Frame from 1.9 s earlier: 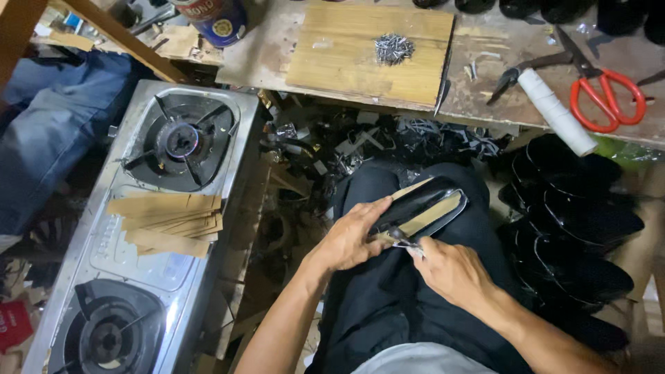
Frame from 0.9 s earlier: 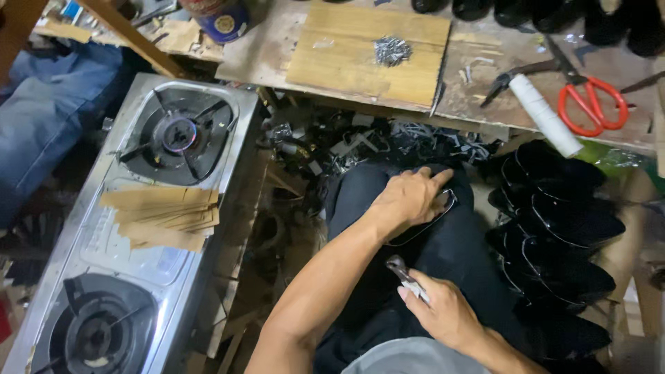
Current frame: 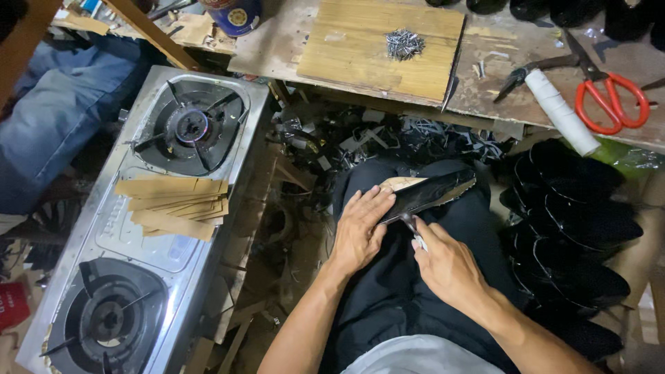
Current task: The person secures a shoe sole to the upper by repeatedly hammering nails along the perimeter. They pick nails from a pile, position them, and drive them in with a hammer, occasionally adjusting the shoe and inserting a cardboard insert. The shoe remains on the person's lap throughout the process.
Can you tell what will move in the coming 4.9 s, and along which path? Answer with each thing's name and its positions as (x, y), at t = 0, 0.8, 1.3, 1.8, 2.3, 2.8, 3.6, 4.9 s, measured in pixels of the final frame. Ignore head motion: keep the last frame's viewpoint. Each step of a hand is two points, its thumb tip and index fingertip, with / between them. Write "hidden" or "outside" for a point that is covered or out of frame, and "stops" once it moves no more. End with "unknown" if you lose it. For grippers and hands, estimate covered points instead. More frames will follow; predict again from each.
black shoe on wooden last: (424, 194) (427, 188) (434, 183) (442, 175) (442, 172) (441, 170) (419, 173) (236, 82)
white-handled lasting pliers: (416, 233) (426, 238) (451, 209) (459, 205) (458, 188) (456, 189) (402, 203) (277, 88)
left hand: (381, 227)/(392, 197) (401, 208)/(407, 178) (429, 193)/(431, 168) (442, 182)/(437, 168) (435, 180)/(436, 151) (422, 184)/(423, 151) (365, 189)/(373, 171) (376, 192)/(377, 178)
right hand: (420, 249)/(416, 221) (425, 240)/(413, 239) (458, 224)/(458, 206) (463, 214)/(464, 210) (458, 193)/(465, 191) (455, 195)/(464, 206) (404, 213)/(414, 216) (266, 127)/(264, 86)

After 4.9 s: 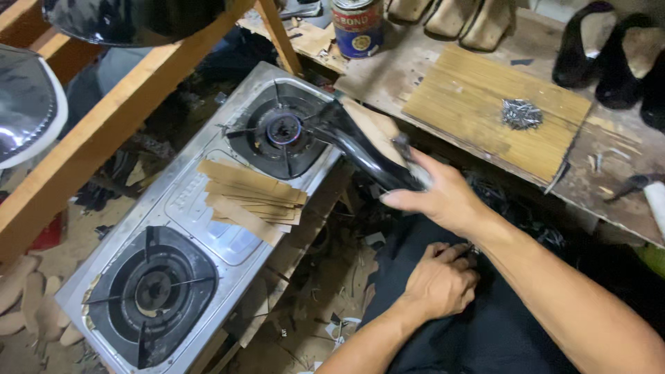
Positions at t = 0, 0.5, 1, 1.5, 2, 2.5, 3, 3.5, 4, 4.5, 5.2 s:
black shoe on wooden last: (372, 145) (300, 121) (448, 308) outside outside outside outside outside outside outside outside
white-handled lasting pliers: (412, 164) (309, 136) outside outside outside outside outside outside outside outside outside
left hand: (468, 289)/(471, 274) (457, 270)/(461, 255) (432, 282)/(393, 218) outside/(567, 343) outside/(573, 347) outside/(572, 334) outside/(574, 339) outside/(570, 334) (570, 368)/(574, 336) (577, 373)/(579, 347) outside/(585, 359)
right hand: (393, 202)/(394, 154) (329, 163)/(307, 109) (515, 334)/(463, 313) outside outside outside outside outside outside/(589, 372) outside outside

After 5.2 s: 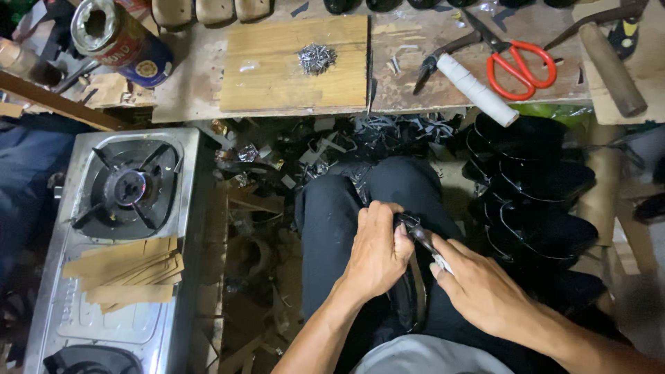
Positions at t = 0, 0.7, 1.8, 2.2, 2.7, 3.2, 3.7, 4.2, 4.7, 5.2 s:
black shoe on wooden last: (406, 273) (407, 275) (413, 282) (414, 281) (401, 271) (396, 272) (346, 243) (349, 247) stops
white-handled lasting pliers: (432, 249) (433, 256) (434, 259) (434, 254) (481, 269) (410, 256) (383, 254) (367, 262) (366, 281) (360, 287)
left hand: (402, 233)/(399, 210) (400, 240)/(401, 212) (406, 235)/(409, 222) (405, 236)/(408, 222) (370, 210)/(391, 215) (367, 210)/(385, 213) (340, 245)/(333, 220) (342, 254)/(328, 227) (342, 259)/(338, 239) (339, 267)/(339, 242)
right hand: (436, 269)/(426, 232) (437, 275)/(429, 239) (444, 283)/(433, 242) (434, 269)/(438, 264) (465, 268)/(455, 249) (411, 266)/(426, 272) (386, 260)/(379, 265) (375, 268)/(367, 235) (373, 286)/(364, 250) (367, 294)/(360, 260)

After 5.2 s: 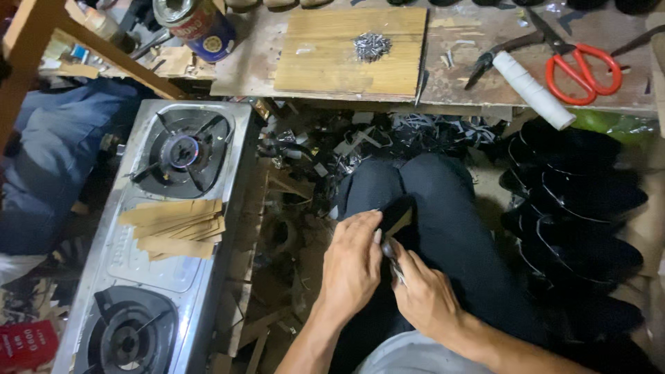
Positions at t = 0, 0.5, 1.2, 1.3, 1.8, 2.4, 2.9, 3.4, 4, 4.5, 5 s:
black shoe on wooden last: (391, 220) (379, 216) (418, 186) (417, 186) (417, 186) (418, 186) (420, 189) (418, 186) (416, 183) (417, 185) (423, 189)
white-handled lasting pliers: (394, 260) (409, 271) (458, 288) stops
hammer with white wrapped handle: (524, 82) (524, 82) (524, 82) (511, 64) (535, 165) (394, 208) (429, 210) (427, 229) (428, 236) (430, 211) (455, 186)
left hand: (375, 239)/(377, 215) (339, 231)/(345, 209) (369, 201)/(360, 168) (367, 200)/(362, 170) (367, 196)/(344, 159) (369, 201)/(348, 168) (369, 202)/(350, 172) (367, 202)/(347, 170) (363, 199)/(346, 170) (370, 208)/(352, 177) (394, 204)/(387, 155)
right hand: (397, 271)/(393, 238) (427, 296)/(410, 252) (473, 128)/(478, 106) (499, 93)/(509, 65) (465, 158)/(467, 152) (372, 209)/(372, 179) (400, 208)/(400, 195) (378, 219)/(377, 190) (382, 224)/(384, 192) (422, 232)/(421, 213) (443, 189)/(449, 175)

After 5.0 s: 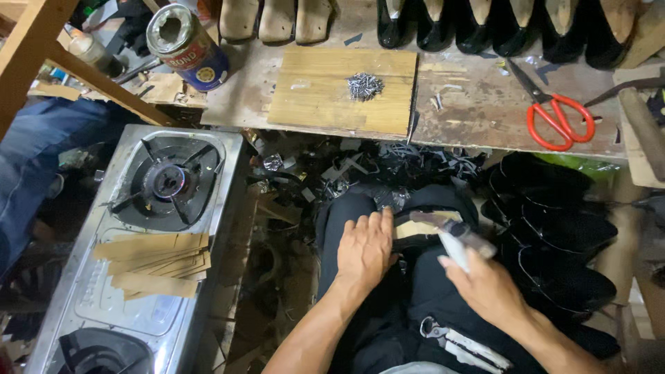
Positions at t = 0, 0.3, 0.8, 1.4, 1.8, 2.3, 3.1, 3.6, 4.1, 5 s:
black shoe on wooden last: (414, 228) (416, 227) (415, 229) (425, 290) (422, 272) (419, 252) (419, 252) (419, 252) (419, 252) (403, 255)
hammer with white wrapped handle: (453, 244) (556, 268) (484, 242) (513, 127) (508, 122) stops
brown cardboard strip: hidden hidden hidden hidden hidden hidden (135, 245) (54, 198) hidden hidden
left hand: (391, 256)/(385, 208) (387, 240)/(387, 206) (396, 255)/(389, 209) (429, 325)/(418, 276) (426, 304)/(417, 252) (305, 183)/(294, 176) (180, 224)/(174, 229) (82, 238)/(69, 218) (174, 204)/(177, 175) (376, 297)/(386, 258)
right hand: (444, 253)/(450, 237) (491, 269)/(503, 238) (466, 265)/(477, 258) (515, 149)/(522, 120) (501, 194)/(506, 173) (430, 264)/(428, 256) (427, 288)/(425, 280) (433, 280)/(432, 272) (433, 288)/(431, 277) (501, 234)/(499, 215)

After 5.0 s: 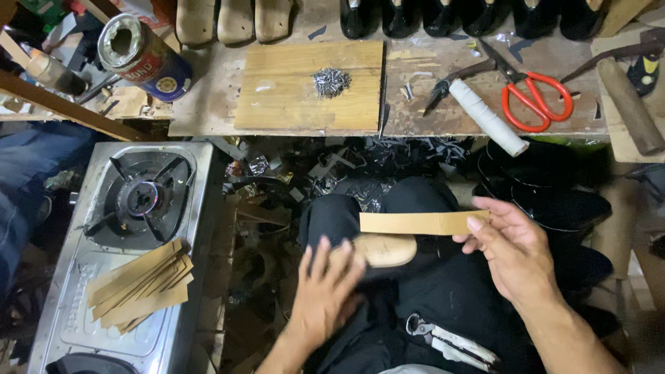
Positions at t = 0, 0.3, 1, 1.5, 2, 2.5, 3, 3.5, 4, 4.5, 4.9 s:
black shoe on wooden last: (390, 250) (388, 210) (383, 216) (384, 220) (385, 221) (386, 218) (387, 217) (389, 216) (404, 235) (407, 246) (376, 249)
hammer with white wrapped handle: (480, 110) (480, 110) (480, 110) (480, 110) (480, 110) (452, 195) (454, 224) (466, 273) (447, 110) (464, 104) (464, 104)
red-handled scissors: (525, 87) (525, 87) (525, 87) (525, 87) (525, 87) (525, 87) (525, 87) (525, 87) (525, 87) (519, 85) (538, 96)
brown cardboard strip: (424, 222) (407, 230) (383, 212) (386, 216) (384, 217) (387, 212) (388, 211) (386, 215) (382, 227) (377, 240) (373, 253)
left hand: (355, 300)/(360, 260) (334, 233)/(334, 215) (331, 229)/(336, 215) (343, 230)/(338, 219) (341, 231)/(336, 221) (345, 225)/(339, 215) (343, 223)/(339, 213) (322, 224)/(337, 214) (397, 268)/(385, 219) (399, 287)/(405, 233) (382, 275)/(352, 216)
right hand: (476, 224)/(474, 204) (453, 224)/(448, 207) (419, 199)/(415, 184) (419, 206)/(418, 193) (459, 142)/(473, 128) (433, 214)/(438, 194) (450, 247)/(458, 229) (422, 281)/(422, 272) (449, 132)/(455, 102) (515, 107)/(526, 82) (537, 106)/(541, 87)

